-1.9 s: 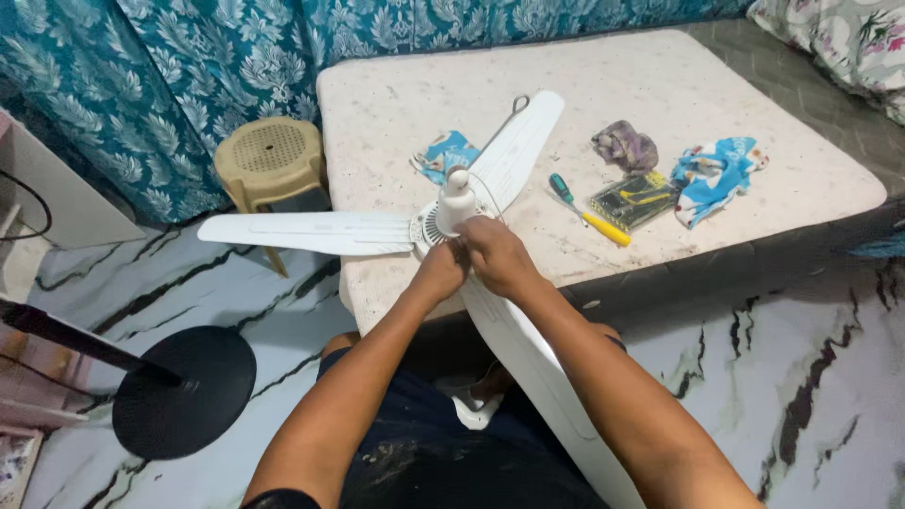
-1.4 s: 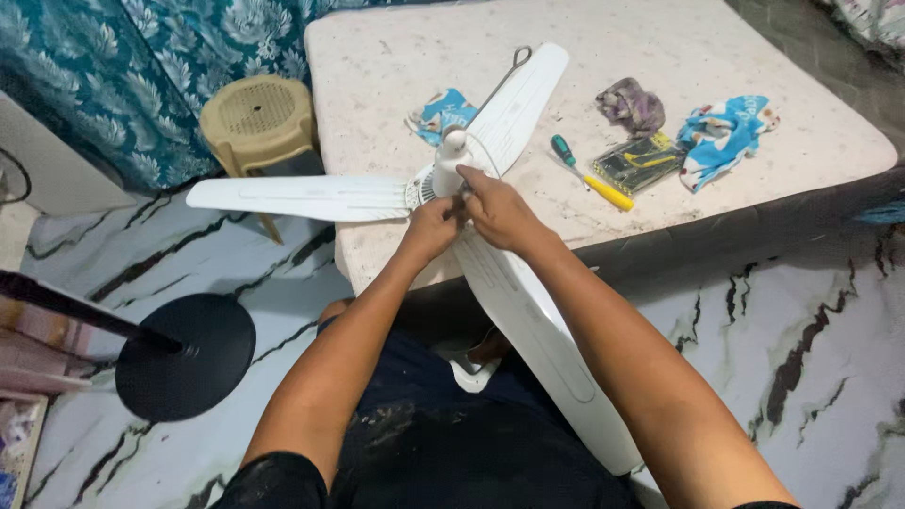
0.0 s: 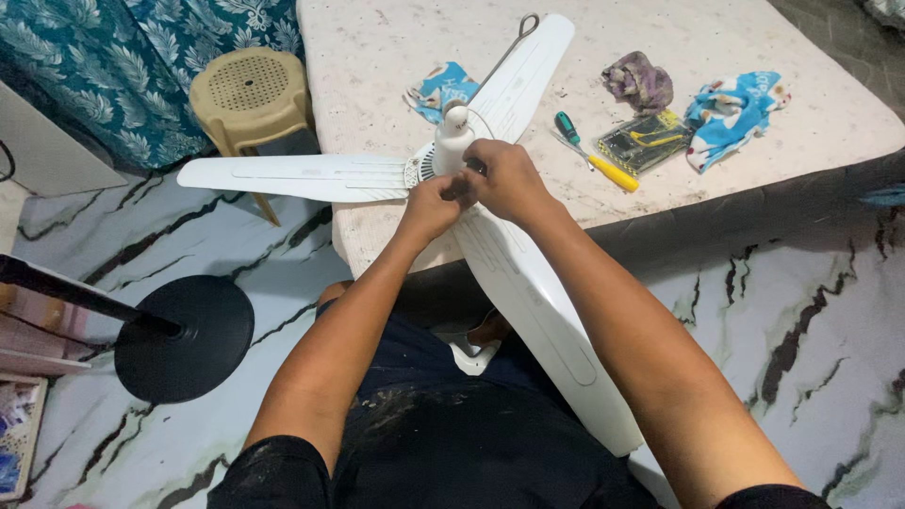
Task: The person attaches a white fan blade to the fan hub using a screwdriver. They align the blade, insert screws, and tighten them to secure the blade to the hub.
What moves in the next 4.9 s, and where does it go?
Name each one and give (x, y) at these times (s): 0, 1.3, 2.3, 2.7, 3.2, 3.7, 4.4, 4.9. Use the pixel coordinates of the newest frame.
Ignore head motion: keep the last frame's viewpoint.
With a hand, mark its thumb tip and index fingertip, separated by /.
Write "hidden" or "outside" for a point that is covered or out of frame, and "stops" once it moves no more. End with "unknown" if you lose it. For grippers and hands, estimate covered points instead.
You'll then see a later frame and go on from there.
dark teal-handled screwdriver: (477, 165) (475, 175) (472, 168) (471, 164) (474, 163) (467, 187) (466, 194) (467, 197)
left hand: (471, 196)/(470, 184) (467, 194)/(470, 188) (472, 189)/(472, 181) (466, 188)/(469, 176) (466, 191)/(468, 184) (443, 211)/(449, 200) (449, 213)/(451, 204) (450, 214)/(451, 203)
right hand: (464, 175)/(469, 162) (455, 182)/(463, 166) (466, 170)/(464, 157) (465, 170)/(464, 152) (469, 170)/(472, 160) (477, 178)/(477, 172) (482, 179)/(480, 169) (485, 184)/(484, 169)

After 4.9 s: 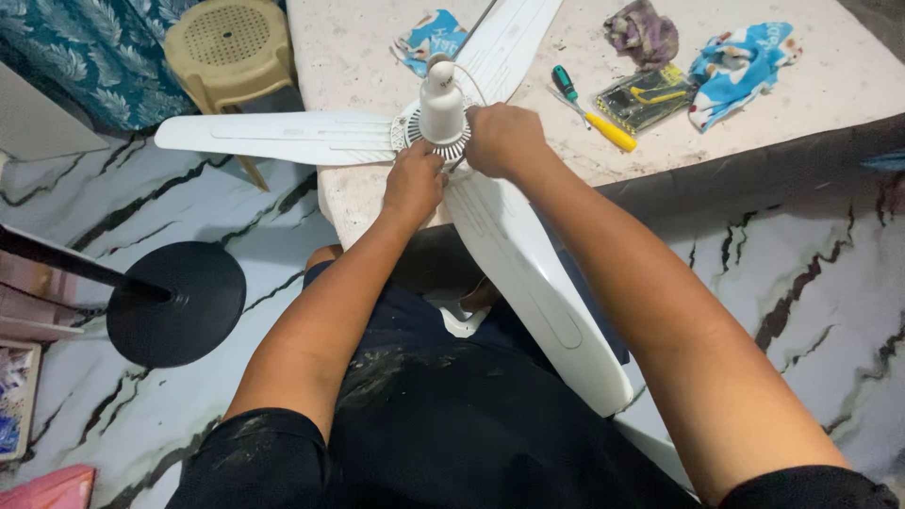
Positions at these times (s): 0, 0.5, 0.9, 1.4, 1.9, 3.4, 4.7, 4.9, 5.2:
dark teal-handled screwdriver: (460, 160) (452, 162) (452, 168) (450, 168) (451, 166) hidden hidden (476, 178) (480, 184)
left hand: (443, 178)/(444, 166) (441, 179)/(440, 169) (442, 181)/(440, 172) (439, 181)/(439, 170) (442, 183)/(442, 174) (441, 184)/(439, 168) (424, 185)/(433, 178) (425, 215)/(436, 195) (433, 222)/(436, 197)
right hand: (479, 145)/(478, 129) (464, 140)/(453, 126) (462, 143)/(459, 131) (453, 146)/(457, 128) (455, 142)/(453, 123) (433, 155)/(447, 135) (473, 175)/(472, 161) (485, 179)/(488, 169) (489, 188)/(491, 177)

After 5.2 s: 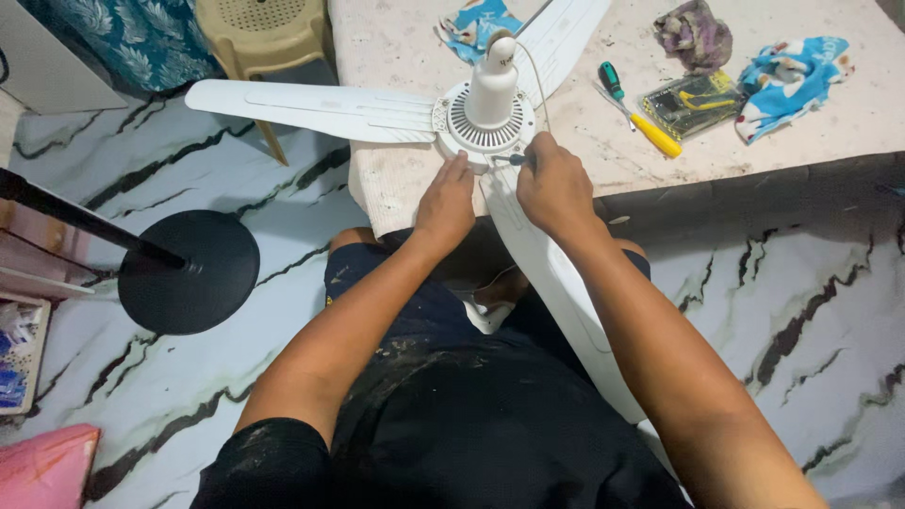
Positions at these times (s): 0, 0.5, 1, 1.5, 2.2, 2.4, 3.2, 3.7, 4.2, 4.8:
white three-blade ceiling fan: (486, 117) (494, 117) (483, 120) (483, 121) (489, 121) (488, 120) (489, 127) (444, 110) (397, 123) (396, 124)
dark teal-handled screwdriver: (520, 160) (526, 163) (565, 176) (584, 174) (546, 179) (548, 177) (535, 135) (483, 118) (436, 129) (437, 131)
left hand: (463, 196)/(469, 170) (495, 184)/(499, 161) (513, 181)/(518, 168) (507, 188)/(511, 172) (493, 160)/(477, 121) (492, 145)/(459, 94) (508, 140)/(473, 88) (464, 116)/(432, 71) (415, 128)/(371, 85) (415, 133)/(371, 95)
right hand: (529, 164)/(532, 153) (531, 170)/(538, 159) (575, 183)/(581, 174) (593, 184)/(597, 176) (554, 191)/(558, 181) (557, 185)/(559, 175) (541, 161)/(541, 141) (486, 153)/(483, 131) (444, 164)/(437, 139) (446, 166)/(439, 142)

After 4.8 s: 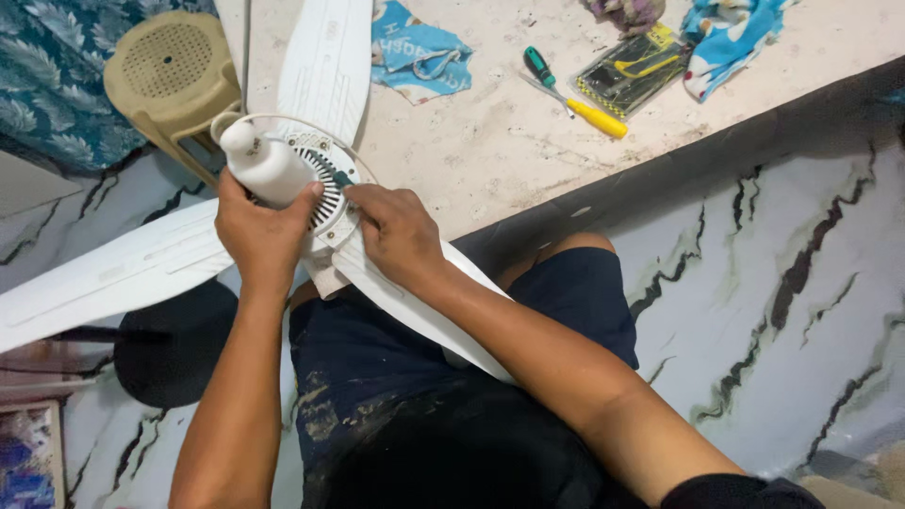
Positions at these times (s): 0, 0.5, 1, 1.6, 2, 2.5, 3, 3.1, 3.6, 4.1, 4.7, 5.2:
white three-blade ceiling fan: (294, 187) (275, 241) (274, 237) (310, 222) (341, 208) (414, 146) (429, 158) (434, 156) stops
dark teal-handled screwdriver: (344, 181) (321, 227) (323, 218) (360, 204) (399, 187) (478, 128) (484, 143) (485, 143) (482, 164) (474, 167) (490, 160) (487, 159)
left hand: (320, 188)/(258, 161) (300, 238)/(237, 227) (303, 233)/(233, 222) (340, 222)/(272, 201) (366, 213)/(303, 181) (439, 150)/(386, 110) (393, 154)/(393, 125) (375, 154)/(382, 127) (396, 203)/(383, 149) (394, 217)/(384, 155) (395, 220)/(384, 155) (406, 216)/(389, 145)
right hand: (365, 216)/(349, 194) (349, 257)/(327, 235) (353, 250)/(329, 228) (387, 238)/(368, 216) (418, 219)/(407, 196) (487, 156)/(486, 131) (494, 167)/(492, 144) (495, 171)/(492, 147) (488, 192)/(487, 167) (481, 204)/(479, 175) (496, 197)/(493, 168) (489, 194)/(489, 168)

